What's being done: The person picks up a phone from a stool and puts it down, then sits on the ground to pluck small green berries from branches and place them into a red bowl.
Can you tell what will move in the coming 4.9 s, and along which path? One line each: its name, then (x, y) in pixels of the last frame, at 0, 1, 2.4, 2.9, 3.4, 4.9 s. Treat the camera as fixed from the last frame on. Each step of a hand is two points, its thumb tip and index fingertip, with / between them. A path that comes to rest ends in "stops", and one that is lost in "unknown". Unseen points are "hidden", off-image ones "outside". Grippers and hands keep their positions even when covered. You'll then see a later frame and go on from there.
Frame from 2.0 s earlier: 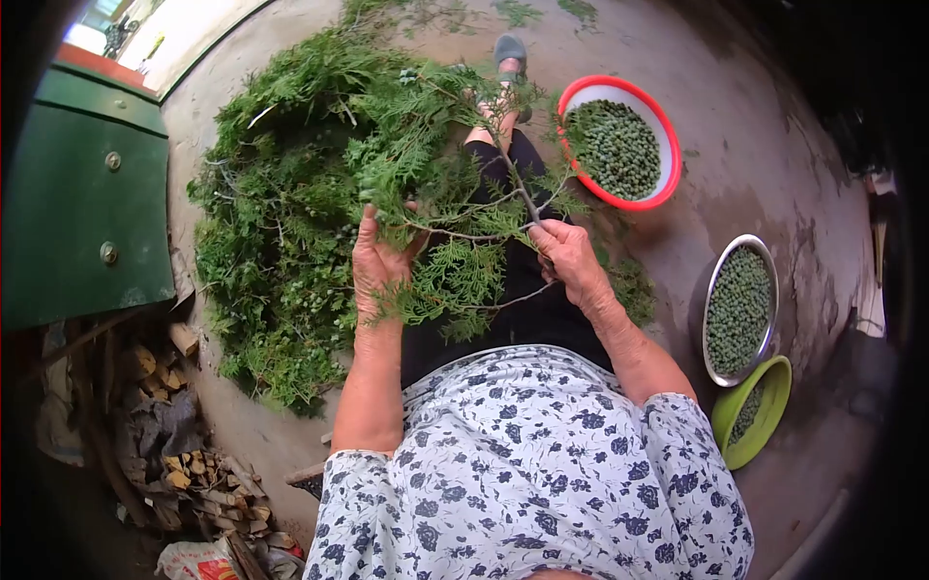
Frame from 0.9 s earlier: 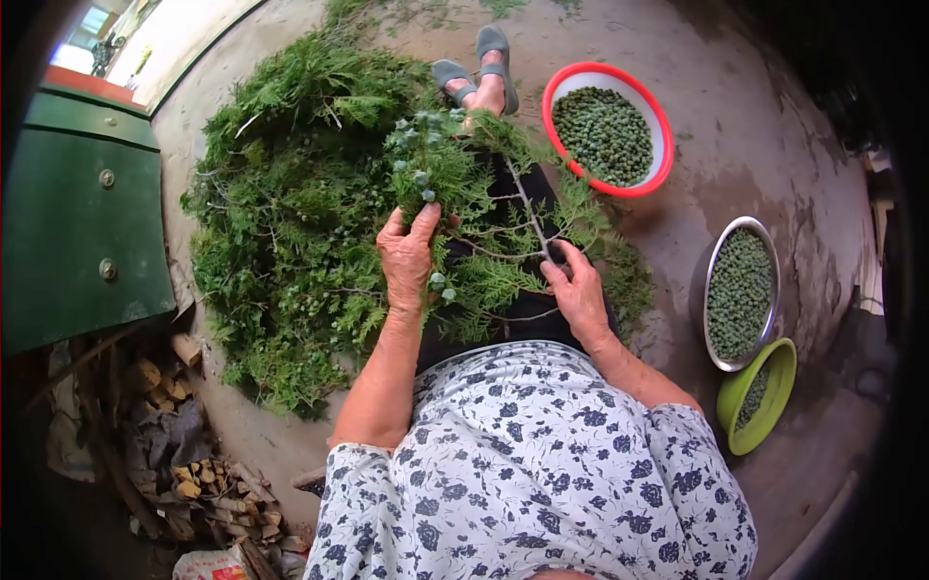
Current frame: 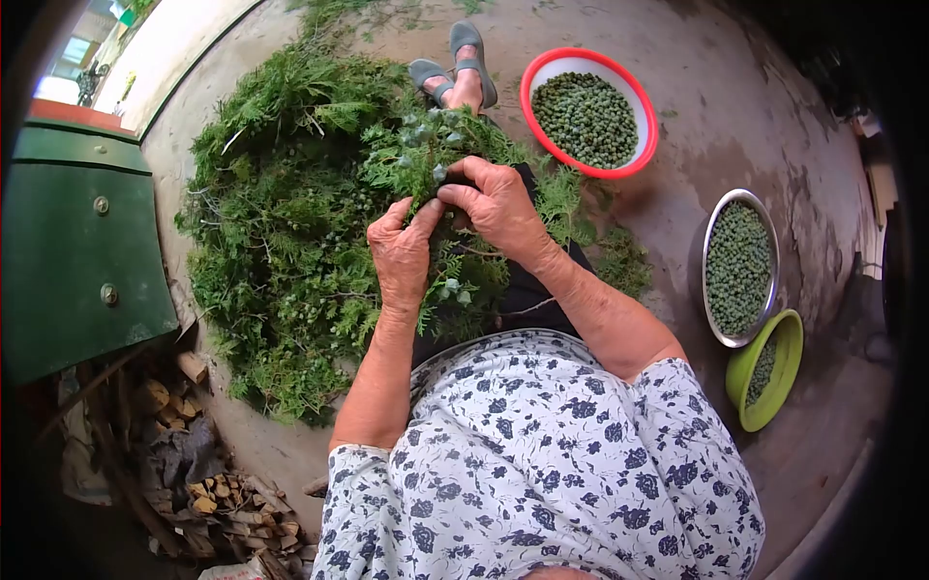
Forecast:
leafy cypress branch: (472, 217) (467, 218) (465, 225) (454, 227) (461, 227) (469, 225)
left hand: (437, 202)/(435, 200) (437, 188)/(437, 183) (415, 182)/(420, 185) (398, 182)/(414, 183) (414, 190)/(416, 172) (441, 209)/(440, 205)
right hand: (445, 192)/(447, 183) (449, 180)/(446, 176) (475, 151)/(461, 157) (484, 197)/(478, 195) (458, 222)/(458, 219) (480, 182)/(471, 185)

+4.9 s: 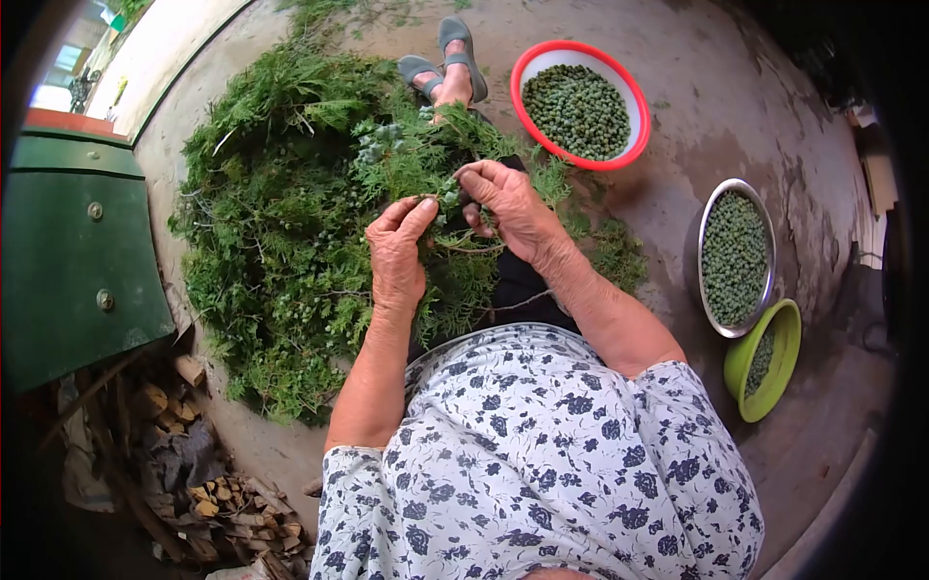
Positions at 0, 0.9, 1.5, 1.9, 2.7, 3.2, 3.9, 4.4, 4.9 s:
leafy cypress branch: (457, 217) (444, 223) (447, 225) (441, 227) (447, 222) (452, 224) (488, 202) (499, 201) (481, 207)
handful of green berries: (482, 217) (452, 217) (458, 196) (466, 202) (464, 181) (461, 181) hidden hidden hidden
left hand: (428, 203)/(428, 199) (427, 204)/(426, 199) (419, 199)/(421, 198) (410, 194)/(415, 201) (415, 192)/(424, 202) (449, 205)/(449, 210) (461, 220)/(461, 198) (477, 232)/(476, 212) (476, 225)/(477, 217)
right hand: (467, 174)/(459, 178) (455, 178)/(446, 191) (434, 199)/(435, 195) (455, 185)/(448, 182) (466, 162)/(457, 160) (466, 156)/(461, 153) (650, 76)/(629, 84) (664, 86)/(657, 86) (491, 129)/(481, 116)

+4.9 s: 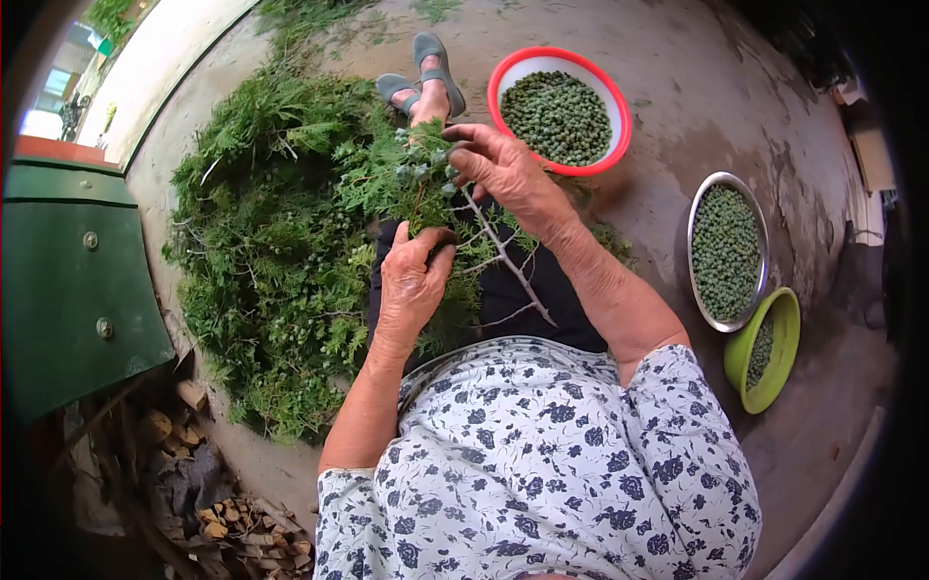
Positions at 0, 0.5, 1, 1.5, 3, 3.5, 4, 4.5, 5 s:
leafy cypress branch: (453, 229) (444, 227) (447, 231) (450, 238) (441, 247) (431, 240) (430, 252) (424, 247) (438, 227)
handful of green berries: hidden hidden hidden hidden (456, 220) (449, 230) (439, 259) (444, 266) (444, 272)
left hand: (449, 246)/(450, 238) (423, 224)/(406, 209) (421, 200)/(419, 189) (435, 221)/(435, 214) (420, 231)/(423, 226) (396, 221)/(396, 214) (404, 224)/(407, 228) (378, 211)/(384, 224) (375, 216)/(380, 224)
right hand: (455, 152)/(448, 137) (436, 162)/(427, 157) (451, 180)/(449, 157) (446, 218)/(441, 196) (450, 189)/(441, 206) (450, 190)/(431, 212) (415, 231)/(418, 240) (423, 250)/(413, 244) (425, 246)/(421, 251)

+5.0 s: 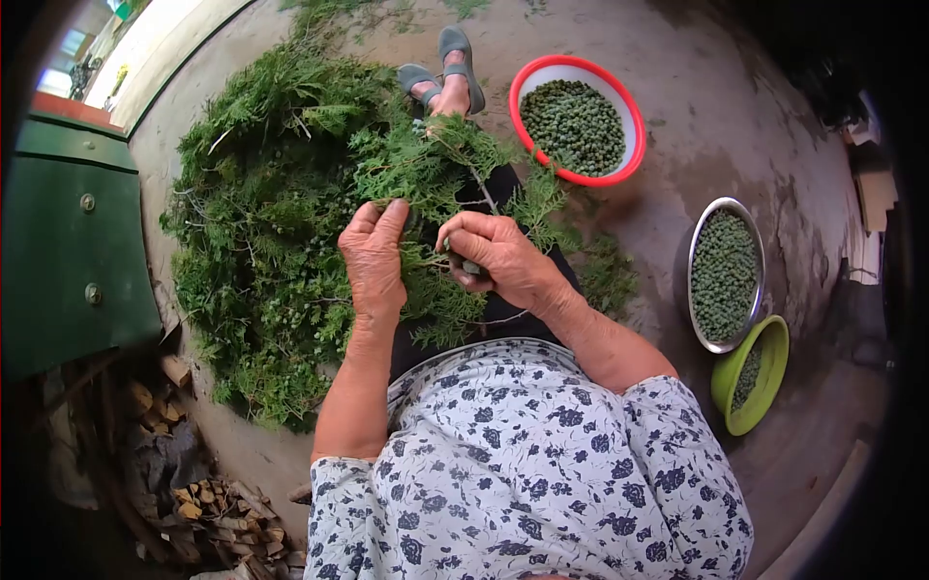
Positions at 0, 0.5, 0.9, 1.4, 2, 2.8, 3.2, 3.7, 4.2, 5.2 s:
leafy cypress branch: (457, 220) (469, 229) (457, 235) (457, 235) (446, 232) (441, 209) (401, 208) (392, 233) (402, 238) (404, 237)
handful of green berries: (467, 265) (531, 186) (600, 136) hidden hidden hidden hidden hidden hidden hidden
left hand: (400, 201)/(404, 210) (359, 199)/(367, 186) (355, 215)/(352, 205) (356, 225)/(353, 217) (409, 239)/(416, 209) (381, 194)/(373, 173) (332, 139)/(332, 138) (365, 163)/(370, 155) (425, 205)/(419, 201) (427, 218)/(425, 211)
right hand: (451, 236)/(445, 242) (567, 155)/(526, 160) (614, 112)/(602, 119) (619, 97)/(610, 98) (477, 207)/(489, 208) (469, 192)/(475, 175) (446, 212)/(447, 187) (439, 202)/(437, 176) (425, 210)/(417, 174) (447, 189)/(434, 183)

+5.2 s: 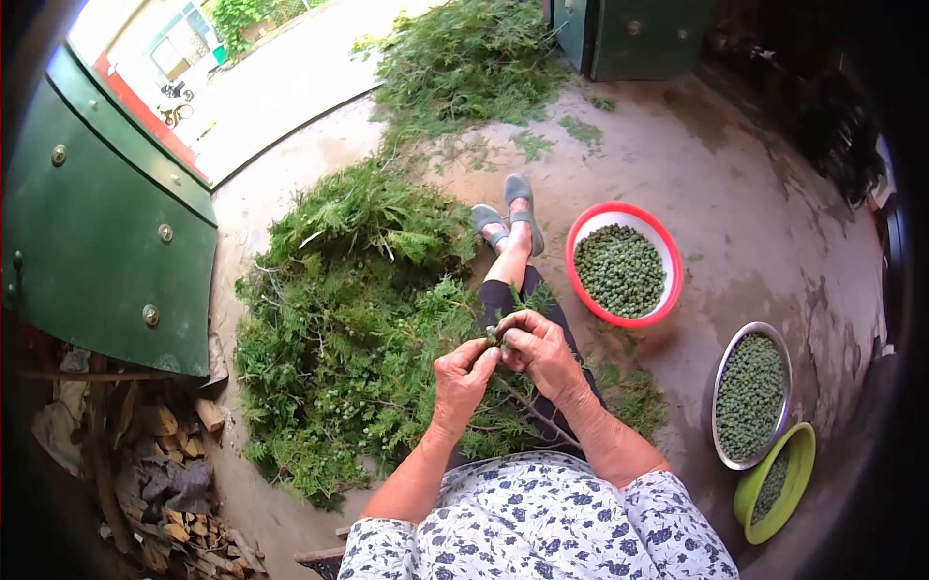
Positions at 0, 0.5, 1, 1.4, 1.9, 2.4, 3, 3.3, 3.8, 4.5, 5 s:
leafy cypress branch: (476, 362) (459, 370) (467, 368) (468, 368) (484, 364) (494, 367) (491, 377) stops
handful of green berries: hidden hidden hidden hidden hidden hidden hidden hidden (524, 332) (506, 345) (511, 343)
left hand: (494, 351)/(492, 346) (494, 357)/(493, 347) (498, 365)/(496, 358) (492, 365)/(491, 358) (492, 361)/(491, 349) (484, 358)/(486, 355) (493, 358)/(493, 356) (498, 360)/(496, 362) (477, 342)/(482, 342) (491, 343)/(494, 341) (492, 346)/(492, 344)
right hand: (511, 333)/(502, 328) (502, 344)/(497, 331) (505, 356)/(499, 344) (509, 349)/(503, 342) (505, 365)/(496, 354) (505, 356)/(502, 345) (518, 331)/(512, 319) (498, 341)/(498, 333) (537, 313)/(522, 312) (507, 344)/(501, 333) (510, 340)/(502, 330)

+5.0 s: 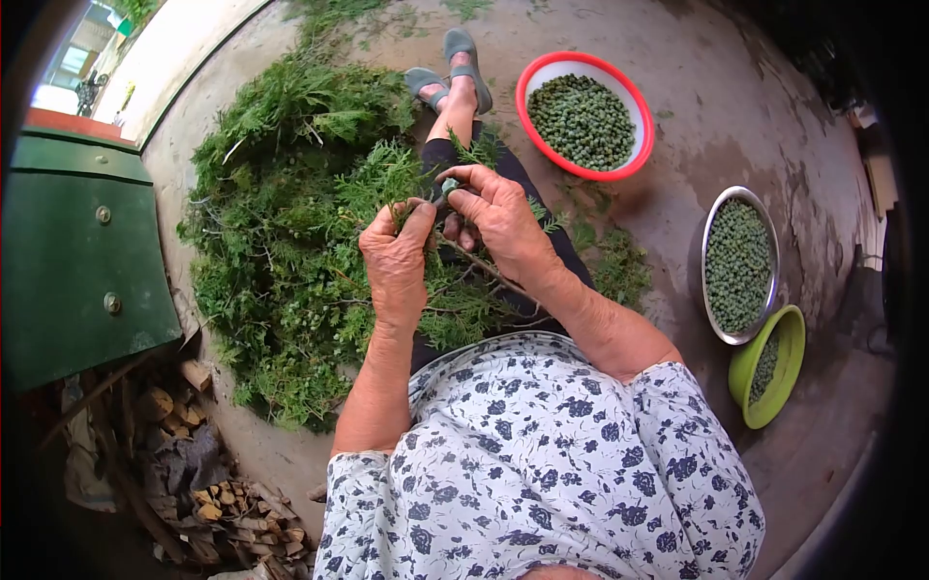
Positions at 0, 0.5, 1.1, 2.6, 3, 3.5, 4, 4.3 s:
leafy cypress branch: (443, 246) (443, 248) (463, 241) (431, 236) (425, 238) (432, 231) (389, 235) (386, 243)
handful of green berries: (454, 200) (451, 207) (595, 144) hidden hidden hidden hidden hidden
left hand: (429, 206)/(430, 204) (436, 209)/(435, 206) (428, 207)/(428, 205) (518, 262)/(528, 226) (445, 262)/(450, 241) (369, 213)/(372, 211) (332, 144)/(338, 174) (314, 171)/(318, 165)
right hand: (452, 196)/(440, 185) (450, 195)/(436, 185) (610, 126)/(599, 128) (459, 208)/(459, 178) (443, 223)/(459, 192) (422, 235)/(440, 184) (415, 276)/(413, 211) (420, 276)/(409, 220)

